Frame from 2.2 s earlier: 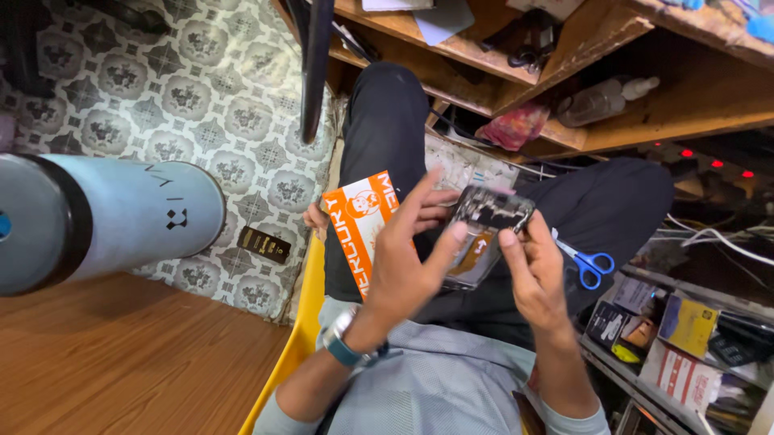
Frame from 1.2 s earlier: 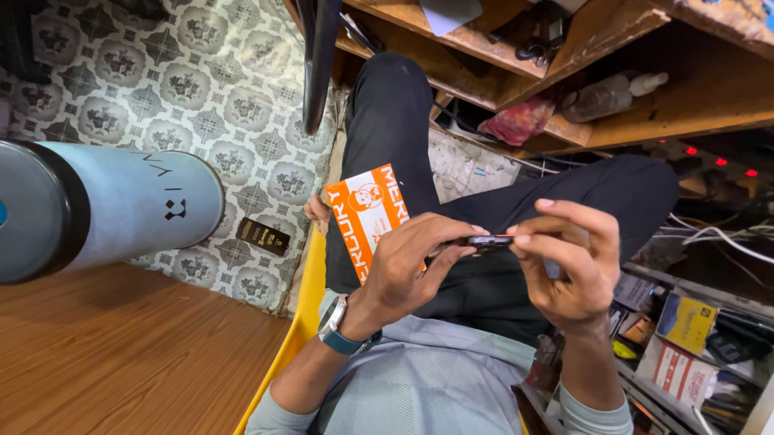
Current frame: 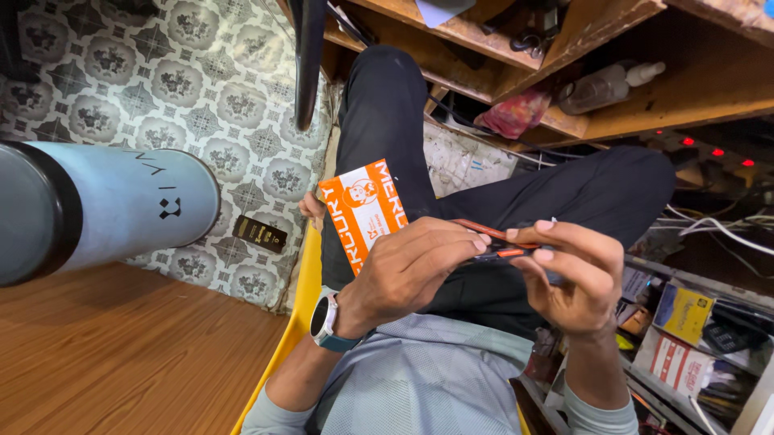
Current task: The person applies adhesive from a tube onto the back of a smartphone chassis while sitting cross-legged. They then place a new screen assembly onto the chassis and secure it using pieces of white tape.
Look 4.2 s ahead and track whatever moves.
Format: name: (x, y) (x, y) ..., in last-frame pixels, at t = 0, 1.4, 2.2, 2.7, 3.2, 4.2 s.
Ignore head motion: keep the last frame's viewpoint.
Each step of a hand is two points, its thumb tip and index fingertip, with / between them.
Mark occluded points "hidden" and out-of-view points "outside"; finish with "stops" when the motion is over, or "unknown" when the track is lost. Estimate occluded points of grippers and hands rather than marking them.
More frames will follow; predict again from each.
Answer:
opened smartphone chassis: (496, 247) (463, 230) (348, 220) (344, 195) (348, 196) (363, 187)
left hand: (464, 254)/(476, 242) (423, 191)/(425, 173) (306, 209)/(278, 178) (286, 177)/(271, 155) (327, 143)/(326, 126) (341, 207)/(332, 178)
right hand: (515, 257)/(544, 252) (492, 236)/(495, 194) (362, 225)/(366, 194) (385, 184)/(387, 169) (375, 202)/(385, 164) (368, 186)/(390, 152)

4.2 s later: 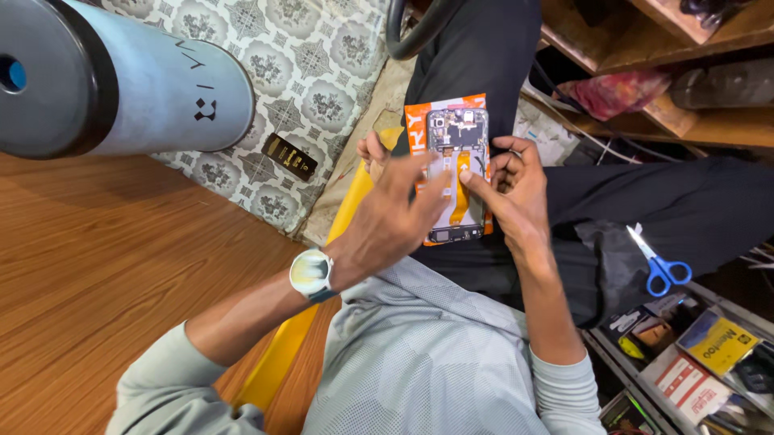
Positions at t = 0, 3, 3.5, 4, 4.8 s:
opened smartphone chassis: (457, 176) (485, 163) stops
left hand: (447, 206)/(450, 174) (468, 200)/(483, 170) (470, 197)/(483, 168) (539, 216)/(557, 177) (593, 186)/(600, 162)

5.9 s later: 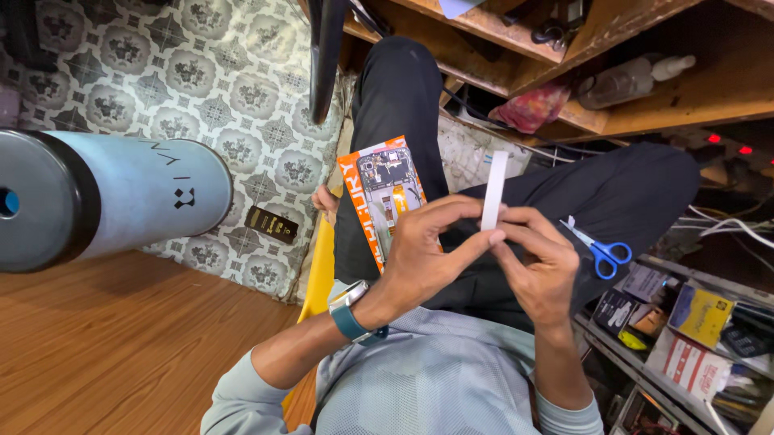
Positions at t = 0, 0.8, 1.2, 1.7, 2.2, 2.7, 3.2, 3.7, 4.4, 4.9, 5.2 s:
white tape roll: (495, 193) (502, 185) (505, 182) (501, 181) (499, 179) (486, 178) (502, 218) (521, 288) (509, 287) (500, 286) (500, 286)
short strip of white tape: hidden hidden hidden hidden hidden hidden hidden hidden (439, 250) (434, 241) (440, 231)
left hand: (498, 237)/(496, 206) (496, 239)/(489, 191) (485, 225)/(489, 213) (485, 227)/(494, 212) (474, 228)/(493, 211) (482, 222)/(485, 203) (511, 236)/(507, 227) (518, 264)/(515, 269) (414, 248)/(415, 240) (411, 237)/(411, 234) (403, 228)/(410, 224)
right hand: (491, 235)/(494, 220) (503, 228)/(505, 217) (523, 217)/(528, 199) (503, 226)/(554, 204) (511, 216)/(532, 202) (516, 223)/(546, 224) (526, 236)/(536, 227) (599, 286)/(606, 287) (439, 247)/(436, 237) (434, 232)/(451, 203) (436, 226)/(439, 224)

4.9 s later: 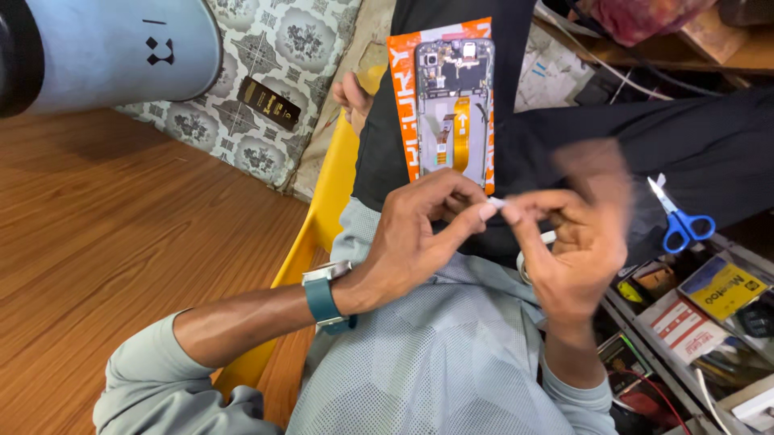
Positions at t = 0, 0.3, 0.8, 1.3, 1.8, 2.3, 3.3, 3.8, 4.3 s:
short strip of white tape: (496, 203) (505, 191) (524, 128) (441, 117) (440, 111) (450, 118) stops
left hand: (486, 210)/(484, 203) (476, 195)/(485, 188) (437, 171)/(427, 113) (420, 182)/(436, 155) (424, 181)/(431, 152) (423, 177)/(431, 147) (449, 205)/(466, 167) (454, 203)/(478, 165) (463, 178)/(465, 157)
right hand: (517, 207)/(556, 173) (520, 197)/(523, 195) (541, 125)/(542, 123) (445, 104)/(452, 94) (442, 95)/(454, 95) (441, 101)/(476, 92) (572, 156)/(560, 123) outside outside

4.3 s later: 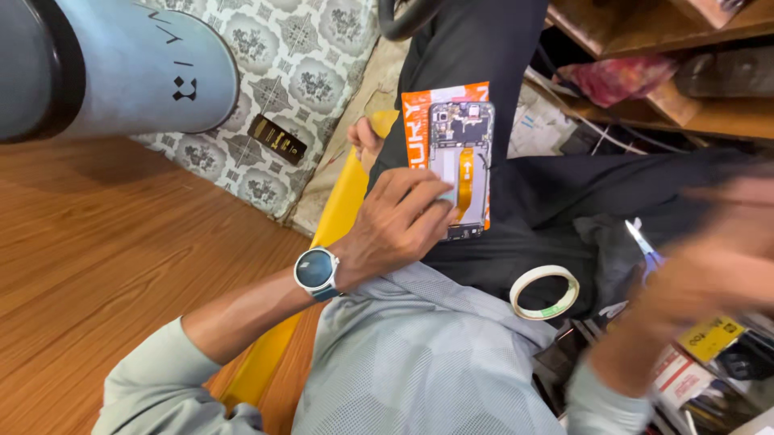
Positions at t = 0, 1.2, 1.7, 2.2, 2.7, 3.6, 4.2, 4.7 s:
left hand: (449, 216)/(450, 198) (454, 216)/(441, 158) (455, 215)/(437, 159) (454, 209)/(443, 149) (455, 214)/(442, 153) (451, 213)/(435, 159) stops
right hand: (709, 174)/(756, 149) (466, 163)/(472, 149) (467, 163)/(472, 150) (467, 163)/(472, 152) (467, 162)/(473, 151) (467, 159)/(475, 148) (459, 157)/(469, 148) (459, 157)/(469, 149)

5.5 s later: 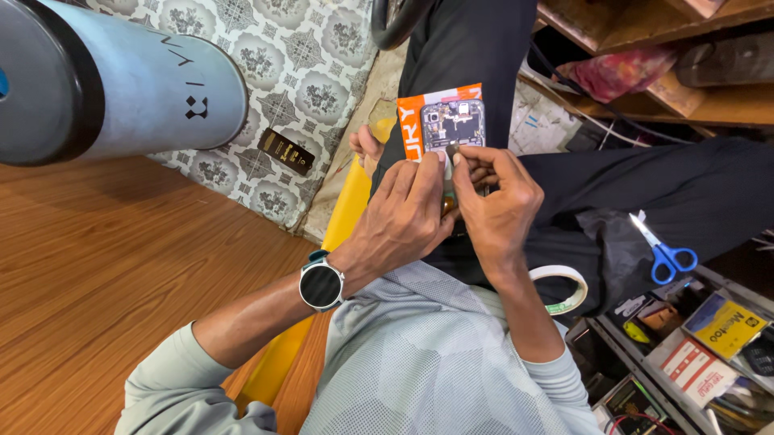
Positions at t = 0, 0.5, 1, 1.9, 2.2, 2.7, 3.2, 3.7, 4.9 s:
left hand: (449, 213)/(436, 162) (449, 210)/(435, 157) (447, 213)/(434, 163) (451, 211)/(433, 159) (451, 207)/(438, 155) (452, 209)/(437, 155) (428, 177)/(439, 149) (435, 173)/(445, 151) (410, 193)/(412, 187)

